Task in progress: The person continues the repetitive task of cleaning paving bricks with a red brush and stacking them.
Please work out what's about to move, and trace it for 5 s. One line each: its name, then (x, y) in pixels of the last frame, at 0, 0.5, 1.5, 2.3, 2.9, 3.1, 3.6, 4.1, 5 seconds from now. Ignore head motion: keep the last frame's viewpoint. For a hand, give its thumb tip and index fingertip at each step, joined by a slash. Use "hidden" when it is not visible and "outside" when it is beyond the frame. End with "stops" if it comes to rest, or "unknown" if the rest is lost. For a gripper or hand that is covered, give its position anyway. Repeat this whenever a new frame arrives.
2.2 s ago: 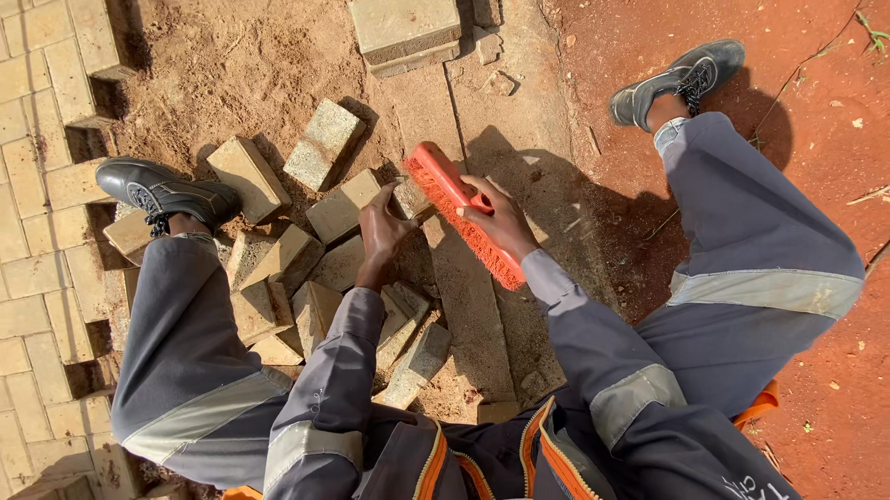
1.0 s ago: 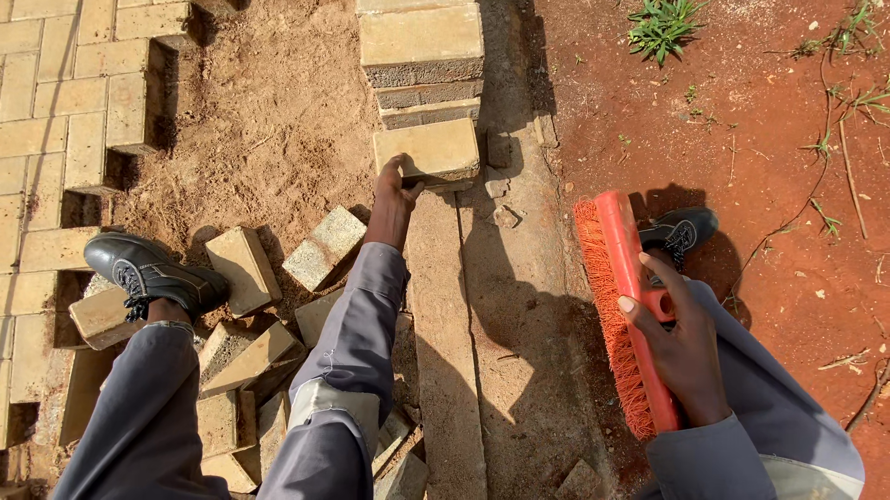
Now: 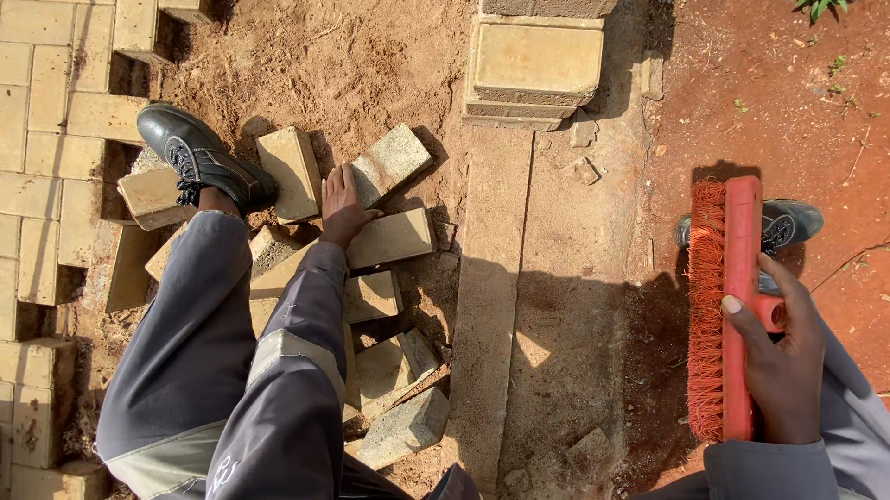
red scrub brush: (725, 308) (700, 313) (546, 338) (505, 326) (541, 373) (582, 342) (586, 337) (600, 334) (531, 304)
speckled tan paving brick: (388, 164) (434, 195) (482, 277) (465, 275) (514, 289) (526, 296) (529, 294) (504, 289) (474, 244)
left hand: (384, 212)/(345, 162) (426, 197)/(394, 197) (461, 294)/(455, 252) (468, 299)/(462, 250) (525, 295)/(512, 261) (523, 308)/(501, 258) (528, 308)/(501, 249) (493, 296)/(533, 278) (444, 254)/(429, 208)
right hand: (732, 302)/(760, 259) (696, 299)/(731, 250) (536, 327)/(553, 291) (511, 323)/(528, 283) (532, 373)/(551, 322) (573, 341)/(600, 296) (581, 333)/(606, 289) (597, 313)/(622, 281) (527, 290)/(549, 260)

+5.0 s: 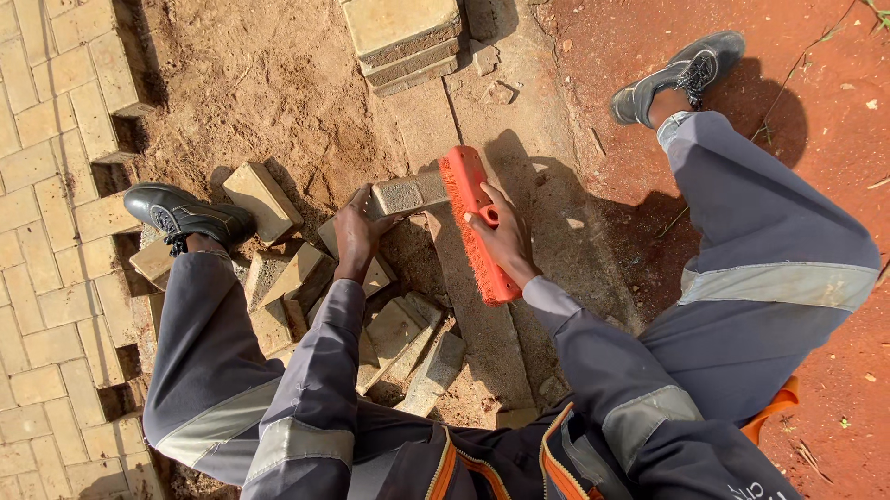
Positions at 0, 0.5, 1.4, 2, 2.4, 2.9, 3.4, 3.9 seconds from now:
red scrub brush: (480, 224) (454, 231) (510, 216) (503, 204) (489, 232) (556, 204) (567, 195) (559, 194)
speckled tan paving brick: (412, 193) (402, 200) (423, 189) (430, 191) (428, 192) (398, 41) (396, 21) (386, 3)
left hand: (396, 214)/(368, 181) (400, 220)/(370, 187) (429, 202)/(412, 178) (437, 209)/(406, 179) (447, 204)/(416, 173) (429, 61)/(389, 13) (436, 34)/(440, 2) (380, 67)/outside
right hand: (469, 213)/(481, 180) (443, 232)/(450, 193) (503, 202)/(517, 178) (490, 194)/(504, 155) (477, 235)/(483, 187) (539, 182)/(559, 136) (555, 176)/(571, 135) (547, 168)/(565, 133)

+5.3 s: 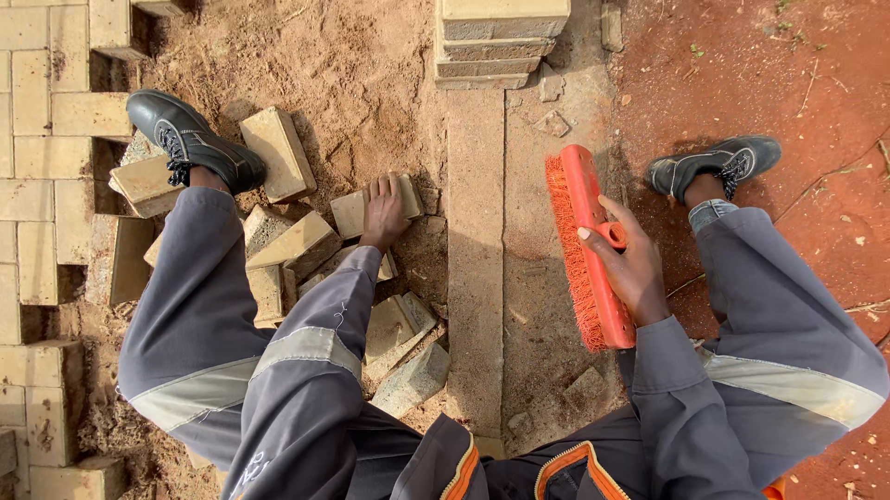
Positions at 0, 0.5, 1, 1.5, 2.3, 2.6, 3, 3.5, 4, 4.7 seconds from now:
red scrub brush: (588, 249) (567, 255) (515, 276) (511, 262) (493, 259) (487, 265) (523, 255) (486, 255) (528, 246) (501, 250)
tan paving brick: (375, 206) (433, 185) (470, 205) (484, 208) (460, 205) (448, 202) (475, 208) (446, 201) (469, 208) (435, 211)
left hand: (411, 222)/(392, 172) (444, 185)/(377, 152) (435, 215)/(439, 152) (459, 220)/(458, 173) (443, 213)/(448, 172) (434, 214)/(438, 171) (446, 216)/(432, 169) (448, 216)/(435, 169) (473, 214)/(465, 175) (471, 218)/(434, 163)
right hand: (587, 226)/(606, 192) (565, 231)/(582, 196) (518, 254)/(527, 234) (515, 242)/(526, 220) (486, 249)/(497, 208) (483, 253)/(492, 212) (518, 236)/(535, 215) (478, 239)/(494, 204) (515, 233)/(544, 188) (487, 246)/(492, 195)

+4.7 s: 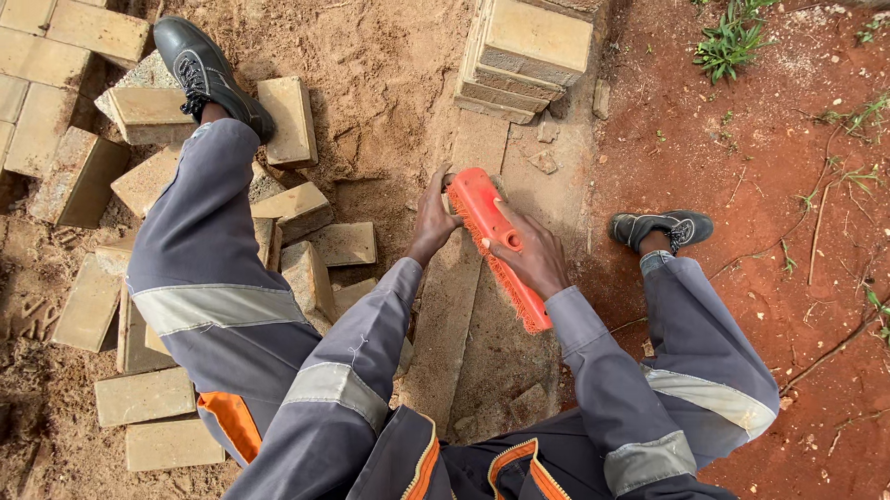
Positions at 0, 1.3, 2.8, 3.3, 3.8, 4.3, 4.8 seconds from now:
red scrub brush: (498, 249) (552, 237) (463, 258) (461, 257) (484, 260) (502, 276) (486, 264)
tan paving brick: (453, 199) (460, 219) (432, 215) (419, 211) (411, 219) (438, 220) (437, 219)
left hand: (469, 221)/(449, 164) (437, 218)/(461, 208) (412, 228)/(408, 190) (412, 229)/(406, 191) (388, 242)/(378, 206) (436, 248)/(429, 193) (435, 239)/(436, 205)
right hand: (487, 242)/(499, 200) (554, 215)/(573, 199) (454, 254)/(470, 219) (456, 252)/(472, 222) (482, 247)/(495, 229) (500, 254)/(514, 248) (488, 241)/(493, 231)

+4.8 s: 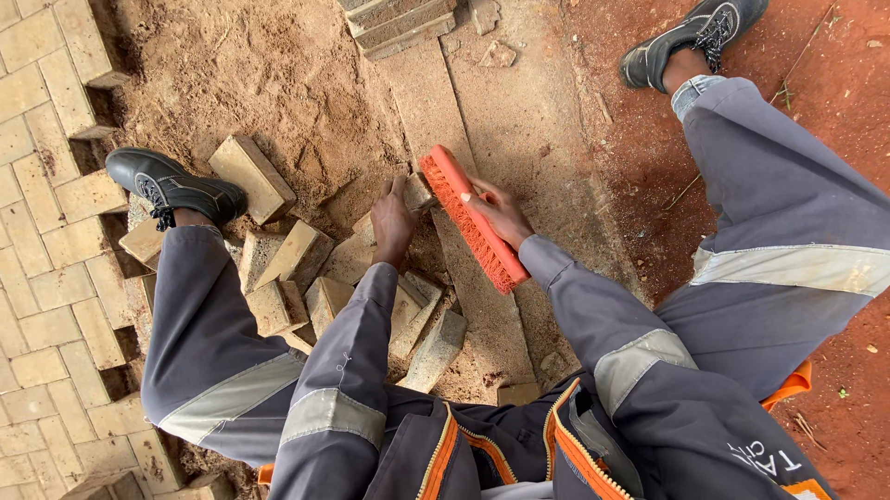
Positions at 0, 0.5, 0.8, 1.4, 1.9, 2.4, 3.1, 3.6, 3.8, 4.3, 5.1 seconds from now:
red scrub brush: (473, 218) (490, 231) (485, 231) (489, 232) (493, 238) (482, 227) (483, 230) (481, 225) (491, 215) (473, 219) (456, 229)
tan paving brick: (413, 193) (412, 200) (399, 163) outside outside hidden hidden hidden hidden outside outside
tan paving brick: (327, 303) (327, 303) (327, 303) (327, 303) (327, 303) (327, 303) (327, 303) (325, 328) (359, 292) (397, 202) (399, 202)
left hand: (422, 213)/(404, 181) (408, 230)/(390, 203) (385, 191)/(376, 168) outside outside (300, 202)/(280, 189) (381, 336)/(385, 326) (356, 332)/(354, 313) (351, 301)/(321, 267) (411, 210)/(395, 173) (394, 218)/(382, 179)
right hand: (457, 197)/(467, 177) (470, 208)/(481, 189) (464, 210)/(478, 187) (468, 212)/(481, 187) (472, 217)/(486, 192) (463, 211)/(478, 187) (462, 215)/(477, 191) (467, 205)/(479, 188) (488, 184)/(493, 179) (455, 213)/(460, 168) (439, 218)/(442, 176)

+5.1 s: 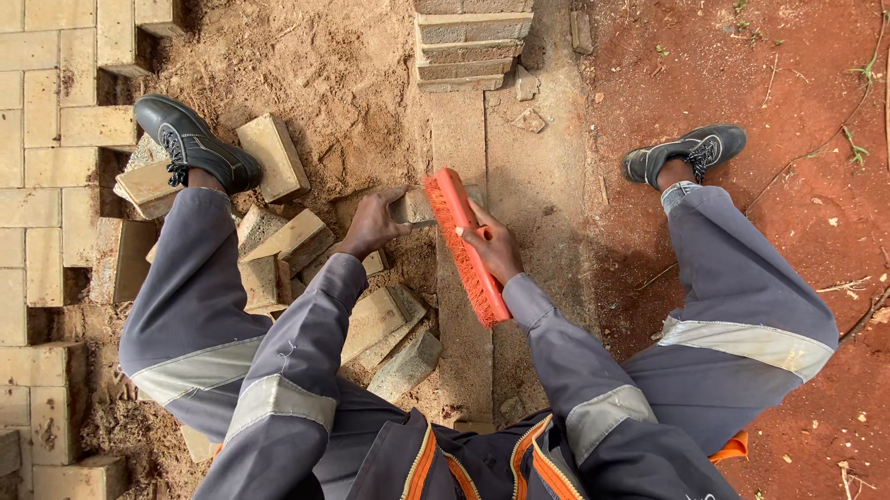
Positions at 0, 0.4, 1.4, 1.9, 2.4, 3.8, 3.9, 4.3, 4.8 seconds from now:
red scrub brush: (466, 247) (476, 243) (524, 221) (484, 248) (492, 231) (525, 205) (492, 227) (498, 247) (466, 255)
tan paving brick: (428, 207) (425, 208) (439, 201) (436, 212) (427, 207) (463, 200) (446, 212) stops
left hand: (409, 224)/(408, 187) (410, 224)/(409, 188) (438, 222)/(428, 176) (464, 223)/(432, 184) (458, 212)/(425, 178) (444, 226)/(433, 195) (439, 235)/(428, 203) (427, 239)/(413, 206) (429, 238)/(409, 207)
right hand: (455, 233)/(465, 199) (465, 228)/(478, 198) (522, 194)/(543, 175) (473, 238)/(490, 196) (480, 227)/(483, 179) (509, 183)/(528, 154) (481, 205)/(493, 176) (481, 234)/(494, 200) (458, 251)/(462, 211)

